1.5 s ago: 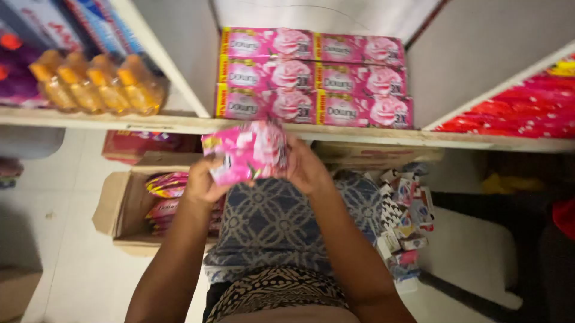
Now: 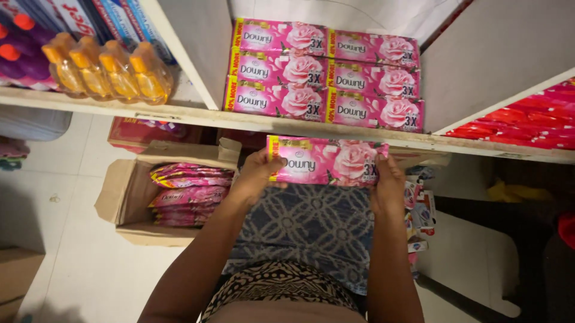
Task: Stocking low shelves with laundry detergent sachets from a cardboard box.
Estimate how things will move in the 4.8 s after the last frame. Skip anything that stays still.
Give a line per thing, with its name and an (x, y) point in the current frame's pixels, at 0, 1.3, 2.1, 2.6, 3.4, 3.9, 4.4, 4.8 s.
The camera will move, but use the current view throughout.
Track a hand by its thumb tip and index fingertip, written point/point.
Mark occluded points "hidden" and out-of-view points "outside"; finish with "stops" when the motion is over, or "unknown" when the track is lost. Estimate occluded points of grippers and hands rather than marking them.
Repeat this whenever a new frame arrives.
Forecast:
pink Downy sachet: (327, 162) (372, 71) stops
left hand: (283, 159)/(288, 155) (326, 66)/(324, 64) (328, 66)/(326, 62) (341, 76)/(349, 50) (345, 80)/(347, 55) (341, 95)/(339, 74) (339, 94)/(334, 75) (327, 90)/(327, 76)
right hand: (381, 157)/(377, 151) (421, 62)/(421, 61) (399, 76)/(415, 43) (375, 77)/(392, 54) (376, 78)/(389, 55) (391, 97)/(402, 80) (395, 97)/(401, 82) (402, 94)/(403, 86)

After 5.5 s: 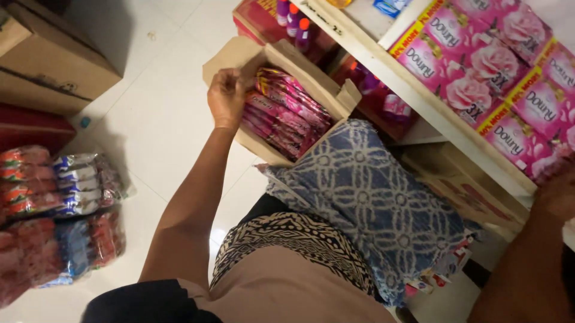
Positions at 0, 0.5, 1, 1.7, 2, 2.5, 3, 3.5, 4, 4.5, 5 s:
pink Downy sachet: hidden hidden hidden hidden hidden (278, 125) (275, 121) (278, 101) (369, 119) (444, 131) (415, 164)
left hand: (241, 79)/(239, 74) (246, 98)/(243, 94) (249, 92)/(247, 87) (261, 101)/(271, 85) (263, 108)/(263, 99) (262, 115)/(253, 104) (267, 101)/(274, 108) (277, 97)/(285, 92) (336, 135)/(338, 135) (359, 134)/(365, 134) (456, 145)/(452, 146)
right hand: (562, 152)/(555, 148) (438, 98)/(440, 84) (280, 112)/(280, 110) (287, 121)/(286, 120) (292, 123)/(291, 120) (297, 137)/(296, 136) (272, 138)/(267, 124) (304, 110)/(299, 107) (404, 103)/(406, 94) (530, 142)/(522, 124) (407, 147)/(401, 143)

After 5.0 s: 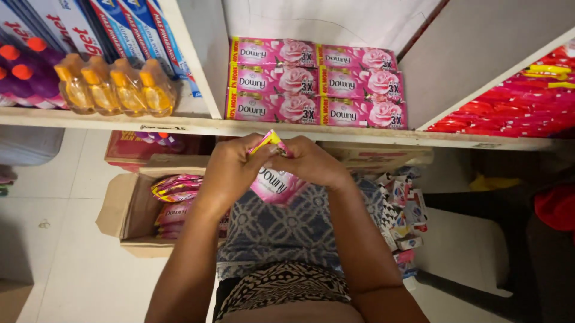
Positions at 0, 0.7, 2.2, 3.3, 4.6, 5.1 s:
pink Downy sachet: (275, 172) (273, 173) (302, 140) (308, 151) (367, 104) (365, 106)
left hand: (272, 148)/(276, 148) (233, 142)/(237, 149) (274, 144)/(278, 136) (259, 150)/(264, 140) (321, 106)/(317, 105) (326, 109)/(321, 106)
right hand: (268, 164)/(266, 164) (314, 180)/(309, 176) (352, 141)/(347, 129) (347, 156)/(339, 148) (402, 101)/(405, 104) (396, 105)/(403, 108)

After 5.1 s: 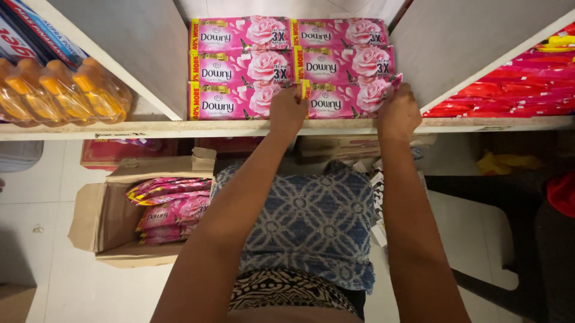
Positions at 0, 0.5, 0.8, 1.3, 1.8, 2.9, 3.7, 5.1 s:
left hand: (307, 100)/(303, 97) (319, 102)/(328, 74) (335, 115)/(334, 89) (335, 119)/(332, 90) (333, 119)/(320, 90) (335, 120)/(325, 88) (245, 51)/(222, 26) (242, 116)/(219, 92)
right hand: (390, 87)/(400, 91) (372, 97)/(383, 76) (349, 100)/(364, 74) (344, 86)/(356, 58) (325, 77)/(331, 50) (325, 54)/(332, 32) (274, 59)/(276, 33) (265, 129)/(261, 110)

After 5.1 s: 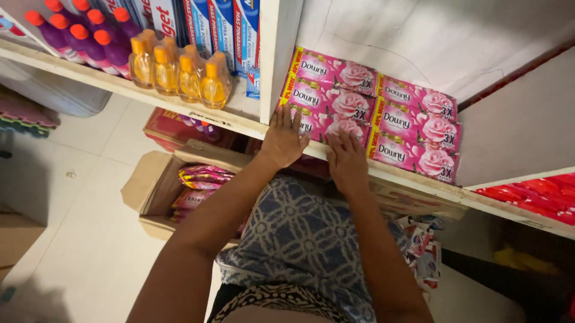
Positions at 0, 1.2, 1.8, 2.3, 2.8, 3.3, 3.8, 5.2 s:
left hand: (308, 135)/(296, 109) (308, 135)/(305, 109) (305, 134)/(303, 110) (305, 132)/(302, 107) (305, 131)/(301, 108) (309, 128)/(310, 117) (210, 168)/(209, 163) (204, 202)/(207, 197)
right hand: (329, 152)/(330, 135) (340, 128)/(360, 117) (390, 100)/(402, 87) (382, 105)/(397, 94) (400, 121)/(419, 106) (393, 115)/(389, 108) (255, 166)/(251, 165) (237, 199)/(237, 198)

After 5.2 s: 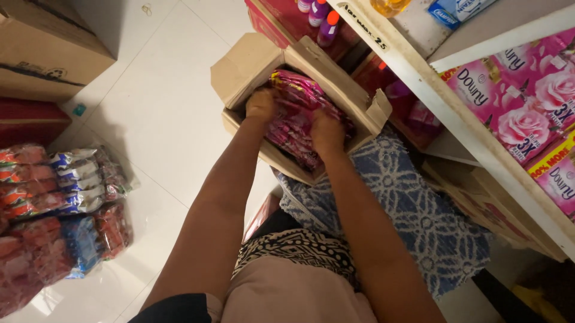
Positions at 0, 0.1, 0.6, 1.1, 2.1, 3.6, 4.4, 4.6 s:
pink Downy sachet: (295, 104) (296, 103) (295, 109) (297, 114) (348, 83) (401, 139) (382, 153) (391, 160)
left hand: (273, 101)/(278, 96) (280, 95)/(278, 92) (280, 95)/(272, 85) (281, 132)/(295, 100) (315, 117)/(324, 105) (483, 131)/(464, 116) (398, 82)/(390, 105) (379, 120)/(386, 121)
right hand: (316, 120)/(316, 118) (321, 112)/(321, 110) (318, 111)/(319, 110) (326, 113)/(325, 103) (380, 58)/(365, 45) (400, 149)/(397, 134) (418, 176)/(400, 156) (422, 178)/(416, 172)

